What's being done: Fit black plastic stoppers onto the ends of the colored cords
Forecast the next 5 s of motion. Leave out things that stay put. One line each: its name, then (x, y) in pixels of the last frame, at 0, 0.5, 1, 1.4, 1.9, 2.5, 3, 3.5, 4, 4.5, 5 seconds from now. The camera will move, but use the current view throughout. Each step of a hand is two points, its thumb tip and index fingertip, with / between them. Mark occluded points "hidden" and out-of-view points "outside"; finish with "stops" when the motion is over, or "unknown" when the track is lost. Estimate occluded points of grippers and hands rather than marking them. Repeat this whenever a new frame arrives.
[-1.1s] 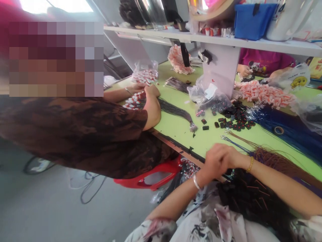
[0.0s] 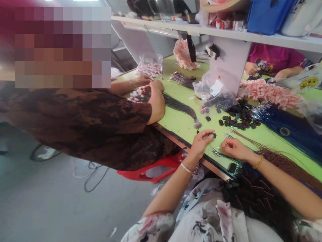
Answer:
black plastic stopper: (214, 136) (221, 140) (222, 141) (223, 142) (223, 143) (221, 147) (224, 144) (229, 142) stops
thin brown cord with metal tip: (222, 147) (226, 144) (227, 143) (227, 144) (226, 145) (229, 156) (230, 157) (233, 158) stops
left hand: (215, 136)/(213, 132) (221, 140)/(220, 139) (222, 141)/(223, 137) (223, 142)/(224, 138) (225, 144)/(224, 140) (223, 148)/(221, 144) (225, 144)/(224, 140) (229, 142)/(230, 138) (230, 143)/(230, 139) stops
right hand: (224, 150)/(224, 151) (227, 145)/(229, 149) (229, 145)/(231, 148) (229, 146)/(231, 149) (228, 147)/(230, 150) (236, 137)/(236, 139) (234, 144)/(235, 148) (236, 145)/(236, 149) (235, 146)/(237, 151) (234, 147)/(236, 151) (233, 144)/(236, 150)

